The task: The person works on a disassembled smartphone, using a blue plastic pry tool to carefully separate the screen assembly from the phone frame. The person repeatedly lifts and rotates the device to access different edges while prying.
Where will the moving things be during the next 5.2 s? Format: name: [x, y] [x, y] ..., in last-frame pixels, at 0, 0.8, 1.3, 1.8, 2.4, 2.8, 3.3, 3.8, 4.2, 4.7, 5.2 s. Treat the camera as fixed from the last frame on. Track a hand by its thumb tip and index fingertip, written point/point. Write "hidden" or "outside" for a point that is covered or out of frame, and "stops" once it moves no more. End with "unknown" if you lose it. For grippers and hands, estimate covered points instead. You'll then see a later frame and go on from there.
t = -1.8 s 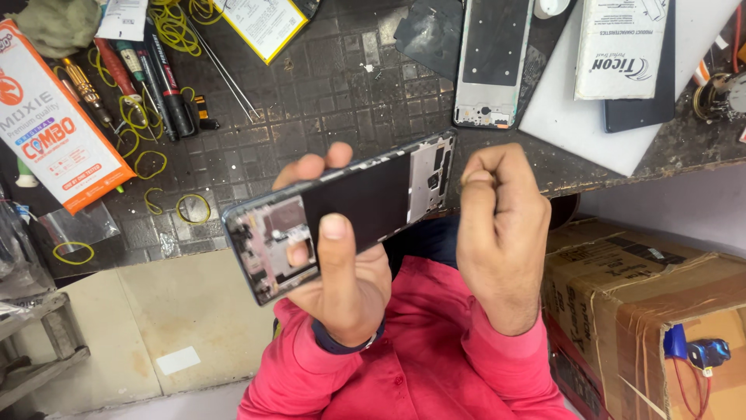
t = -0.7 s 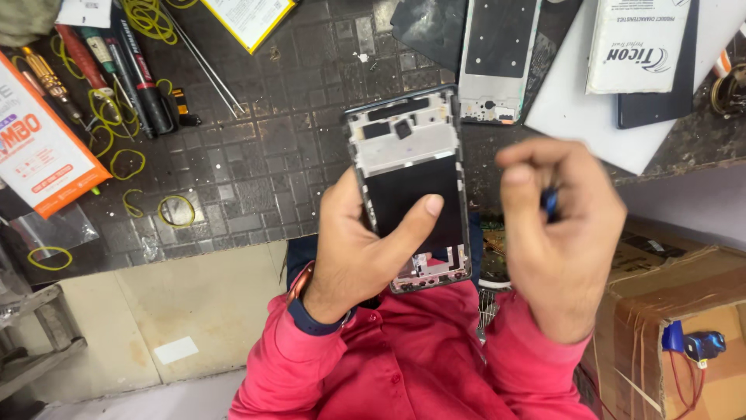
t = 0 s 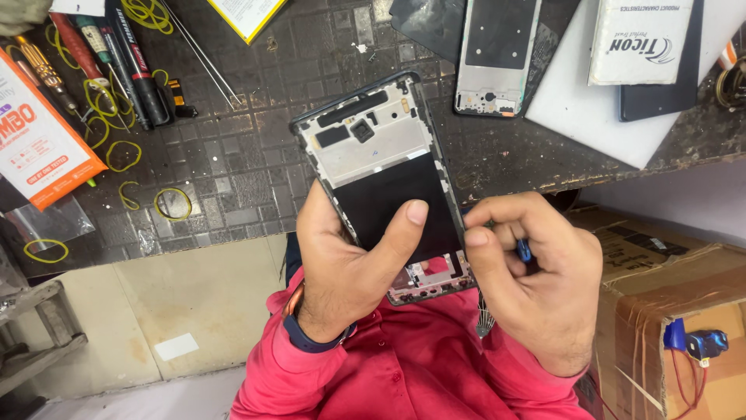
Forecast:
smartphone frame with black center panel: [388, 196] [388, 212] [379, 208] [389, 215] [391, 214] [410, 229] [416, 227] [377, 210] [370, 180] [372, 155] [371, 152]
blue utility knife (pry tool): [523, 250] [496, 259] [530, 252] [530, 248] [519, 257] [548, 237] [534, 245] [512, 211] [495, 156] [530, 146] [525, 126]
left hand: [416, 208]/[393, 158] [425, 224]/[391, 192] [414, 221]/[373, 182] [428, 229]/[392, 188] [430, 235]/[398, 195] [441, 249]/[412, 206] [441, 244]/[420, 206] [399, 211]/[380, 176] [377, 147]/[368, 124] [390, 117]/[357, 94] [390, 117]/[360, 100]
right hand: [474, 226]/[477, 218] [453, 219]/[467, 217] [483, 216]/[487, 214] [470, 218]/[477, 210] [467, 216]/[481, 210] [480, 208]/[489, 200] [476, 210]/[485, 206] [476, 188]/[483, 173] [478, 148]/[493, 129] [438, 124]/[439, 107] [430, 118]/[429, 104]

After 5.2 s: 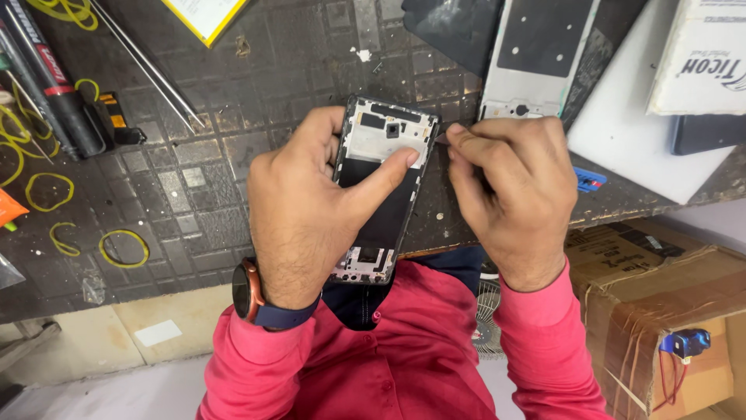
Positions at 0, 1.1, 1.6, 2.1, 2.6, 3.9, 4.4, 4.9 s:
smartphone frame with black center panel: [379, 192] [381, 199] [379, 197] [377, 195] [376, 195] [361, 174] stops
blue utility knife (pry tool): [582, 178] [583, 186] [579, 176] [577, 195] [569, 190] [553, 189] [546, 188] [541, 187]
left hand: [405, 149]/[366, 122] [412, 153]/[362, 132] [409, 151]/[363, 127] [405, 144]/[362, 120] [403, 145]/[360, 121] [372, 113]/[325, 101] [363, 115]/[322, 106] [368, 106]/[319, 117]
right hand: [452, 146]/[457, 136] [460, 147]/[467, 152] [449, 164]/[460, 175] [448, 164]/[459, 174] [436, 179]/[447, 187] [425, 200]/[435, 215] [421, 208]/[424, 217] [418, 208]/[427, 222]

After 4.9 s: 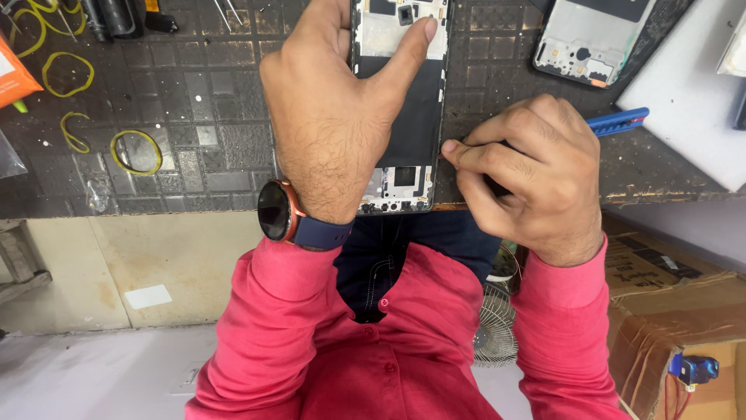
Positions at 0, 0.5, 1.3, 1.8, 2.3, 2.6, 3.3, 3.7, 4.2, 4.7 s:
smartphone frame with black center panel: [399, 99] [399, 102] [395, 82] [402, 71] [401, 75] [402, 73] [398, 73] [395, 72] [361, 55] [344, 72]
blue utility knife (pry tool): [599, 125] [590, 123] [620, 124] [607, 131] [600, 120] [595, 116] [590, 127] [616, 133] [638, 144] [635, 147]
left hand: [422, 21]/[367, 31] [424, 22]/[363, 38] [401, 3]/[348, 5] outside outside/[362, 2] outside/[363, 5] outside/[363, 11] outside outside [328, 26]/[281, 52]
right hand: [455, 150]/[466, 160] [452, 162]/[462, 168] [483, 129]/[476, 124] [465, 135]/[467, 135] [463, 139]/[461, 139] [464, 156]/[464, 155] [458, 161]/[459, 161] [485, 138]/[488, 132] [510, 123]/[510, 117] [505, 125]/[505, 114]

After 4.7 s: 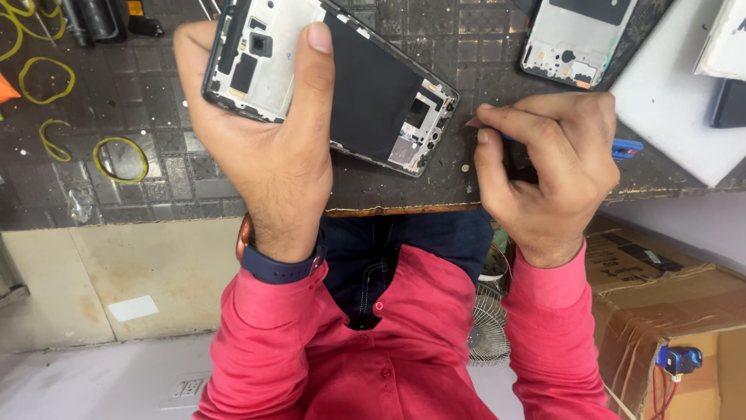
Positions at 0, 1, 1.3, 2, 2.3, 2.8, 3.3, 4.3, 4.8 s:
smartphone frame with black center panel: [336, 79] [327, 75] [389, 117] [414, 92] [406, 79] stops
blue utility knife (pry tool): [619, 148] [595, 195] [570, 187] [574, 141] [576, 123] [578, 124] [569, 143] [611, 177] [610, 168]
left hand: [319, 34]/[272, 59] [296, 36]/[248, 43] [334, 79]/[293, 58] [397, 109]/[369, 79] [390, 96]/[359, 71] [390, 98]/[363, 59] [392, 98]/[366, 50] stops
right hand: [494, 129]/[494, 118] [566, 170]/[564, 156] [500, 157]/[528, 151] [584, 146]/[615, 110] [559, 121]/[572, 116] [561, 127]/[572, 110] [504, 99]/[510, 95] [506, 102]/[506, 88] [496, 104]/[495, 94]

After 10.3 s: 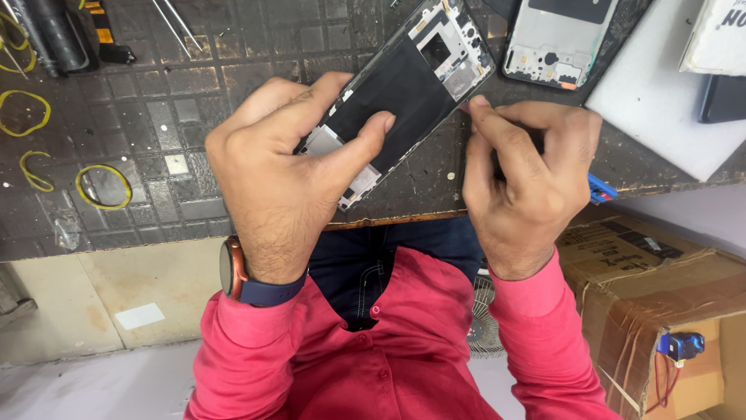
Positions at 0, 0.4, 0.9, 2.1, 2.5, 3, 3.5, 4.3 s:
blue utility knife (pry tool): [596, 188] [598, 183] [596, 192] [584, 176] [580, 176] [576, 168] [571, 173] [571, 177]
right hand: [481, 122]/[477, 115] [475, 125]/[475, 121] [482, 125]/[478, 115] [459, 138]/[454, 127] [457, 141]/[448, 134] [452, 142]/[442, 138] [444, 145]/[440, 142] [450, 144]/[441, 137]

